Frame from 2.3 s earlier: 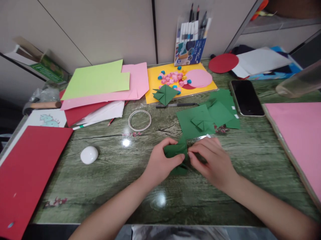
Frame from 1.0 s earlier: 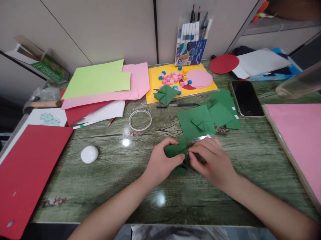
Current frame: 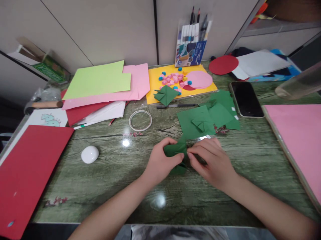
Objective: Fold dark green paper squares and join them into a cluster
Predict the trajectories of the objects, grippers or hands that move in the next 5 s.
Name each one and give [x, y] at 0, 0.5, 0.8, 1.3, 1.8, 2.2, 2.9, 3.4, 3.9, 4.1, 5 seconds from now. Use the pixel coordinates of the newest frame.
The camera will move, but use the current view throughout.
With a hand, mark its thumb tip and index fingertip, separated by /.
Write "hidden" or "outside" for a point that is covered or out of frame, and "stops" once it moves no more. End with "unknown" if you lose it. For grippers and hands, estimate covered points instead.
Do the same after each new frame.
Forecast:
folded dark green paper unit: [201, 125] [201, 125] [201, 125] [201, 125] [201, 125] [201, 125] [201, 129] [189, 143] [188, 142] stops
left hand: [182, 155]/[177, 150] [182, 155]/[177, 150] [182, 156]/[178, 151] [182, 155]/[178, 150] [180, 148]/[175, 142] [178, 147]/[174, 140] [178, 144]/[173, 139] [180, 145]/[174, 141] [181, 147]/[176, 143] [181, 147]/[174, 145] [180, 147]/[174, 145]
right hand: [190, 154]/[189, 155] [190, 154]/[189, 155] [191, 153]/[191, 155] [191, 153]/[190, 155] [226, 123]/[229, 125] [207, 128]/[208, 121] [205, 130]/[206, 131] [194, 143]/[195, 145] [193, 146]/[195, 146] [193, 146]/[196, 149] [192, 145]/[196, 150]

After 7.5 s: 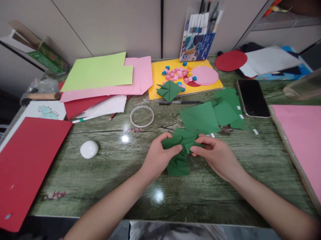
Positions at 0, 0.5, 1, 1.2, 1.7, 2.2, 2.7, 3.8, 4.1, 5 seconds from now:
dark green origami cluster: [178, 150] [178, 150] [179, 150] [180, 151] [182, 153] [181, 153] [181, 152] [184, 148] stops
folded dark green paper unit: [190, 141] [190, 141] [190, 141] [192, 141] [193, 142] [192, 142] [192, 140] [196, 142] [197, 141] [198, 139]
left hand: [183, 146]/[173, 145] [184, 145]/[174, 144] [185, 145]/[175, 144] [186, 148]/[175, 146] [186, 150]/[175, 148] [185, 151]/[175, 148] [185, 148]/[176, 145] [188, 149]/[178, 146] [187, 148]/[178, 146] [183, 143]/[180, 143]
right hand: [191, 148]/[193, 149] [192, 148]/[195, 145] [195, 146]/[195, 138] [198, 149]/[192, 148] [194, 151]/[191, 150] [193, 151]/[192, 150] [194, 150]/[192, 149] [189, 148]/[189, 144] [190, 147]/[191, 145] [192, 145]/[189, 139]

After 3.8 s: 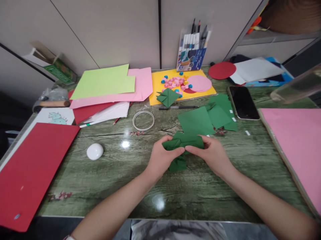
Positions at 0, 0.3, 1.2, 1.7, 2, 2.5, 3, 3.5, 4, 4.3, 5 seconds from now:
dark green origami cluster: [182, 148] [182, 148] [183, 148] [183, 150] [183, 152] [182, 154] [183, 155] [186, 154] [185, 144] stops
left hand: [185, 148]/[176, 147] [184, 147]/[176, 146] [180, 143]/[178, 143] [181, 143]/[178, 146] [180, 144]/[176, 149] [180, 143]/[175, 149] [182, 146]/[168, 151] [185, 148]/[181, 145] [180, 144]/[177, 138] [177, 142]/[173, 147] [177, 147]/[181, 140]
right hand: [186, 147]/[187, 144] [187, 146]/[188, 145] [188, 145]/[186, 140] [187, 145]/[187, 145] [186, 146]/[190, 149] [185, 147]/[191, 151] [186, 148]/[193, 152] [190, 143]/[189, 141] [195, 143]/[195, 131] [197, 142]/[195, 130] [196, 147]/[193, 139]

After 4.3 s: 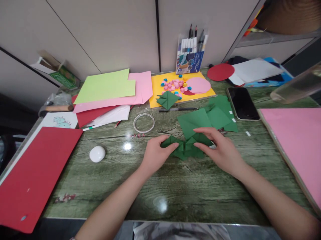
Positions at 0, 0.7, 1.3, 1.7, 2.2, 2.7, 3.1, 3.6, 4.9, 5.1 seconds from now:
dark green origami cluster: [185, 147] [184, 147] [186, 151] [184, 155] [182, 153] [181, 153] [180, 152] [185, 149] [186, 151] [183, 152]
left hand: [177, 143]/[173, 148] [177, 148]/[180, 142] [180, 147]/[185, 142] [179, 147]/[181, 151] [178, 145]/[181, 143] [177, 147]/[183, 141] [177, 147]/[174, 139] [175, 146]/[182, 139] [176, 152]/[185, 146] [175, 149]/[182, 140]
right hand: [197, 143]/[195, 131] [195, 149]/[192, 141] [192, 147]/[187, 144] [188, 146]/[187, 136] [187, 149]/[186, 144] [190, 150]/[185, 152] [190, 152]/[184, 152] [194, 148]/[188, 147] [193, 152]/[184, 151] [191, 154]/[182, 152]

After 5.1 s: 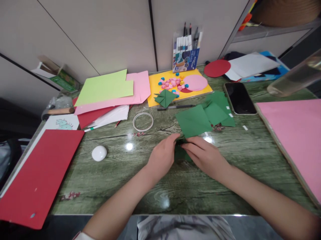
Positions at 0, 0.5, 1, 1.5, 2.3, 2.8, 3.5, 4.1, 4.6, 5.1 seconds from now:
dark green origami cluster: [181, 148] [182, 150] [184, 152] [183, 154] [184, 154] [183, 148] [182, 148] [182, 149] [185, 148] [185, 146]
left hand: [174, 145]/[179, 136] [176, 143]/[180, 140] [177, 146]/[180, 144] [181, 148]/[179, 150] [179, 150]/[182, 142] [177, 145]/[179, 142] [176, 145]/[178, 143] [176, 146]/[179, 145] [180, 146]/[180, 139] [181, 144]/[178, 140]
right hand: [189, 149]/[180, 147] [190, 145]/[184, 145] [188, 145]/[185, 140] [185, 151]/[184, 145] [187, 151]/[183, 143] [189, 145]/[189, 137] [190, 143]/[187, 141] [189, 143]/[188, 144] [188, 143]/[189, 134] [191, 141]/[189, 132]

